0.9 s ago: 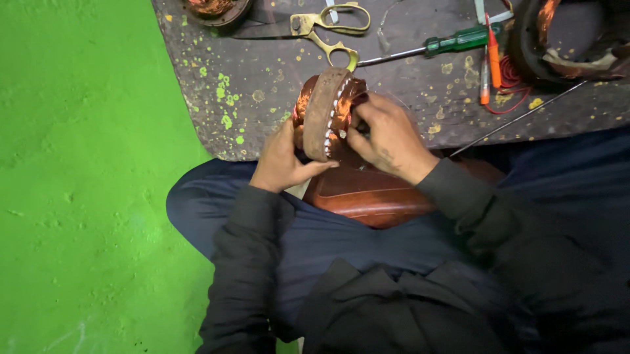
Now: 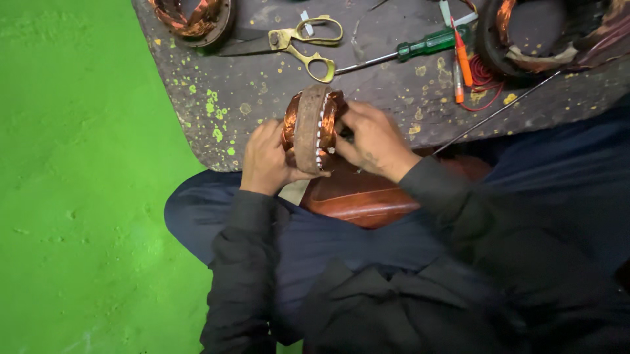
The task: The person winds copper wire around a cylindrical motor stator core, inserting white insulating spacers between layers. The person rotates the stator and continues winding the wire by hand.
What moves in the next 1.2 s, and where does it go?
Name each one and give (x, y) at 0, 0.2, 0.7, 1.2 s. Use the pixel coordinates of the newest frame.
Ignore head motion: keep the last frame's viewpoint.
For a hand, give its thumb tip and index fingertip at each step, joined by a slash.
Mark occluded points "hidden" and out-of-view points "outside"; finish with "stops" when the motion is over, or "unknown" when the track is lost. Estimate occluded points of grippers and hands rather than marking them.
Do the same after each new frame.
left hand: (328, 174)/(298, 129) (323, 169)/(302, 127) (312, 171)/(297, 128) (308, 160)/(302, 129)

